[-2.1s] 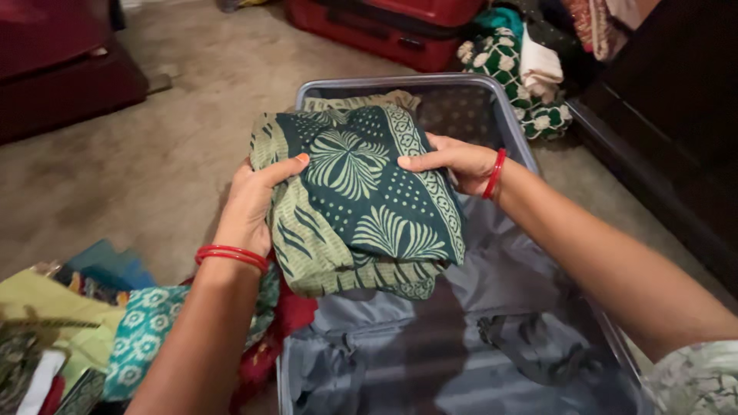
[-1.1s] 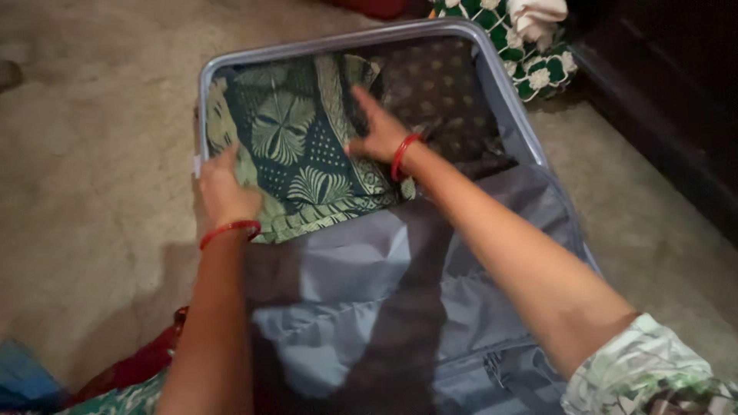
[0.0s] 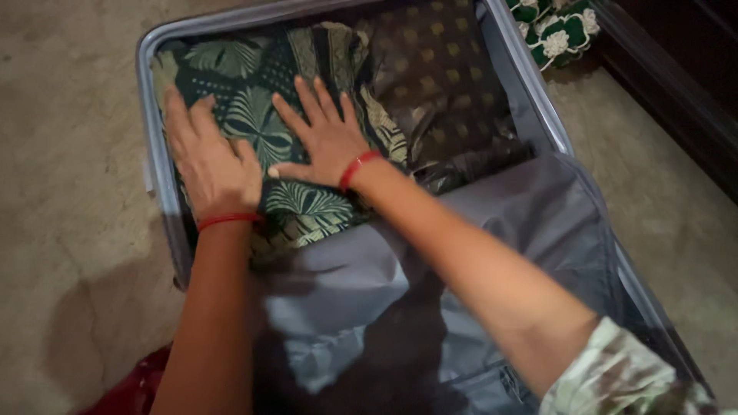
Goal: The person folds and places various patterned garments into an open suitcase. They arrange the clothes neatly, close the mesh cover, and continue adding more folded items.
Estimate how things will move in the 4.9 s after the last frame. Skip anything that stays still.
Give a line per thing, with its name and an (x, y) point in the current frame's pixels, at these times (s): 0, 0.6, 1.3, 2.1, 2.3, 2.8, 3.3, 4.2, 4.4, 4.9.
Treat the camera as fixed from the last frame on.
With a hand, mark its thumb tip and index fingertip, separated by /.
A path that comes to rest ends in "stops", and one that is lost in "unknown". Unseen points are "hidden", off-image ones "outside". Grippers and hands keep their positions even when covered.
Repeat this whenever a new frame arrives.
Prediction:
dark green leaf-print garment: (274, 136) (285, 153) (276, 150) (248, 198) stops
teal floral-print garment: outside outside outside outside outside outside outside outside (138, 211) (313, 157)
left hand: (234, 141)/(205, 99) (259, 127)/(204, 101) (282, 205)/(226, 148) (223, 320)/(206, 290) outside outside outside outside outside (205, 251)/(205, 195)
right hand: (273, 173)/(274, 92) (277, 195)/(286, 116) (277, 190)/(289, 108) (294, 280)/(283, 247) (250, 361)/(234, 331) outside outside outside/(113, 363) (303, 370)/(245, 336) (484, 282)/(439, 229)

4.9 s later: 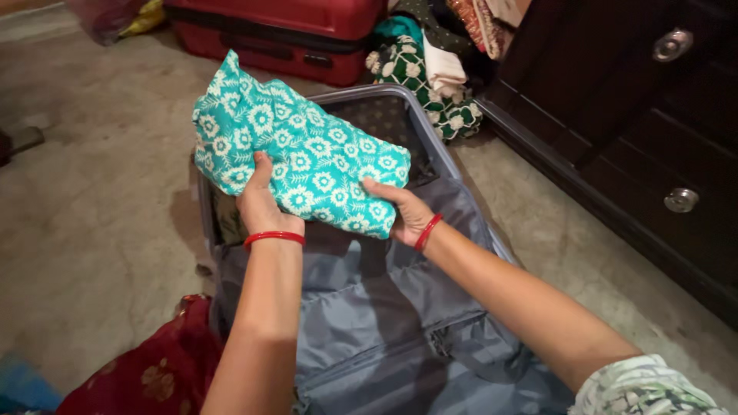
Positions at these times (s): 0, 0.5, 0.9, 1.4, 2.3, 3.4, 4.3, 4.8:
teal floral-print garment: (300, 152) (347, 155) (377, 147) (377, 158) (379, 165) (375, 172) stops
left hand: (261, 151)/(259, 141) (294, 147)/(267, 147) (341, 167)/(321, 161) (361, 172)/(351, 145) (357, 203)/(346, 153) (316, 204)/(303, 177) outside outside
right hand: (369, 180)/(357, 173) (407, 167)/(400, 145) (423, 142)/(433, 122) (440, 152)/(436, 125) (432, 187)/(411, 140) (395, 171)/(387, 166) (84, 367)/(66, 357) (73, 383)/(63, 374)

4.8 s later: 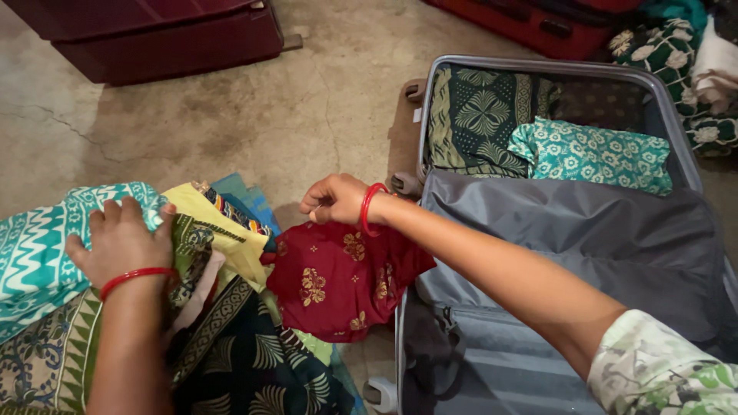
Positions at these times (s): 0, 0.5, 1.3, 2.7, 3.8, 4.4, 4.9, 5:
teal zigzag-print garment: (63, 246) (248, 142) (537, 104) (668, 46) (588, 82) (609, 76) (593, 87) (595, 86)
left hand: (167, 209)/(131, 210) (316, 156)/(315, 104) (461, 190)/(432, 127) (512, 107)/(552, 111) (532, 100)/(501, 70) (578, 85)/(584, 44) (571, 116)/(552, 76) (573, 116)/(555, 75)
right hand: (316, 218)/(310, 209) (365, 101)/(323, 135) (547, 102)/(529, 89) (680, 60)/(645, 51) (615, 121)/(649, 91) (619, 98)/(640, 65) (592, 114)/(622, 78) (596, 109)/(629, 74)

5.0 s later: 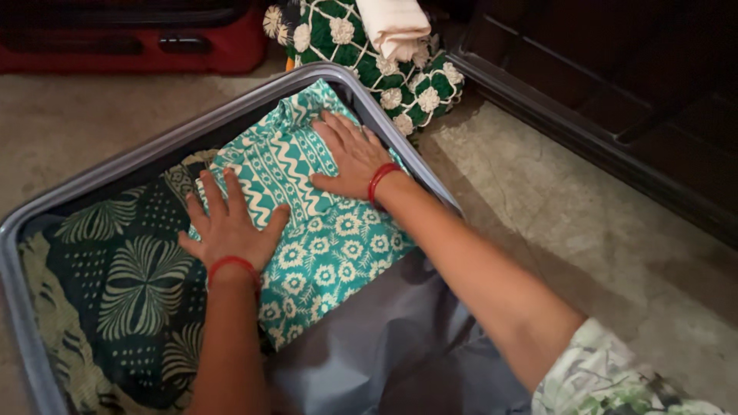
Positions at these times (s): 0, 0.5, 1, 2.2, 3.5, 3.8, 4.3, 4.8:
left hand: (290, 212)/(227, 168) (289, 208)/(231, 168) (292, 208)/(236, 170) outside outside outside outside outside
right hand: (312, 181)/(317, 115) (295, 170)/(298, 109) (298, 179)/(306, 119) (235, 341)/(214, 304) outside outside outside outside

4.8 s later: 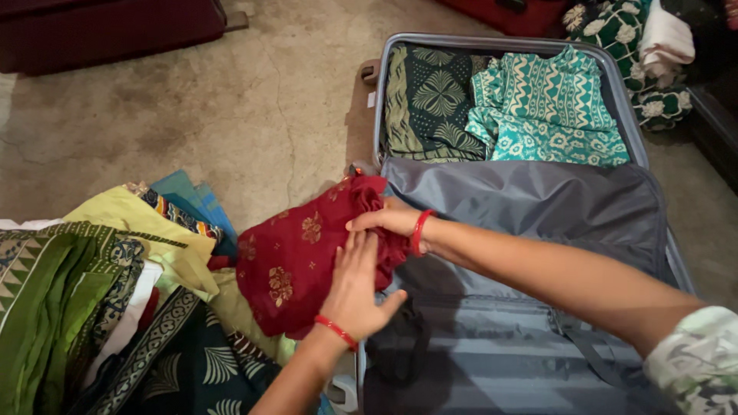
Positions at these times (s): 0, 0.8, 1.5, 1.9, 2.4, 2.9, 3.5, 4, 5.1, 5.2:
red garment with gold flowers: (309, 251) (316, 261) (314, 265) (319, 263) (321, 260) (425, 167) (524, 121) (586, 80) (573, 113) (572, 111)
left hand: (404, 294)/(371, 227) (344, 295)/(341, 252) (310, 244)/(291, 195) (310, 251)/(303, 231) (310, 237)/(298, 220) (339, 162)/(310, 149) (486, 109)/(474, 98) (563, 70)/(518, 47) (575, 161)/(560, 86) (568, 165)/(557, 89)
right hand: (352, 226)/(351, 227) (346, 187)/(345, 170) (327, 222)/(316, 213) (340, 240)/(323, 220) (321, 251)/(310, 230) (425, 132)/(415, 115) (576, 87)/(568, 69) (637, 81)/(638, 68) (559, 117)/(601, 82) (558, 120)/(599, 83)

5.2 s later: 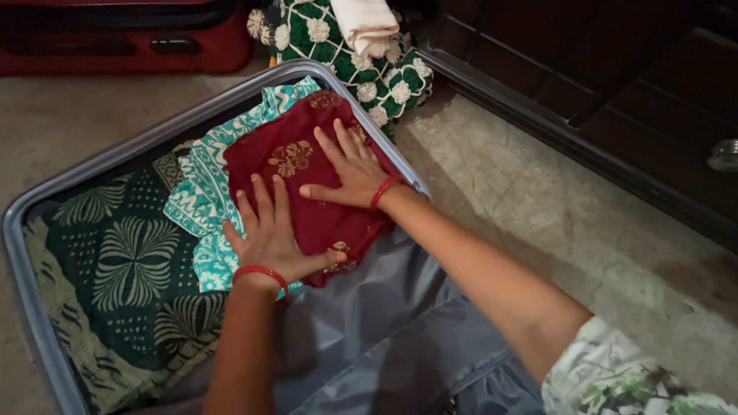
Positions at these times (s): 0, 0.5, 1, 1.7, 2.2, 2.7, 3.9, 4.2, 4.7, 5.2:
red garment with gold flowers: (311, 184) (306, 180) (329, 180) stops
left hand: (344, 262)/(273, 180) (339, 271)/(271, 194) (298, 255)/(246, 213) (258, 263)/(190, 236) (135, 412)/(96, 384) outside outside outside outside unknown
right hand: (307, 197)/(321, 129) (358, 226)/(333, 147) (345, 212)/(324, 149) (265, 269)/(243, 194) (223, 306)/(205, 270) outside outside outside outside unknown

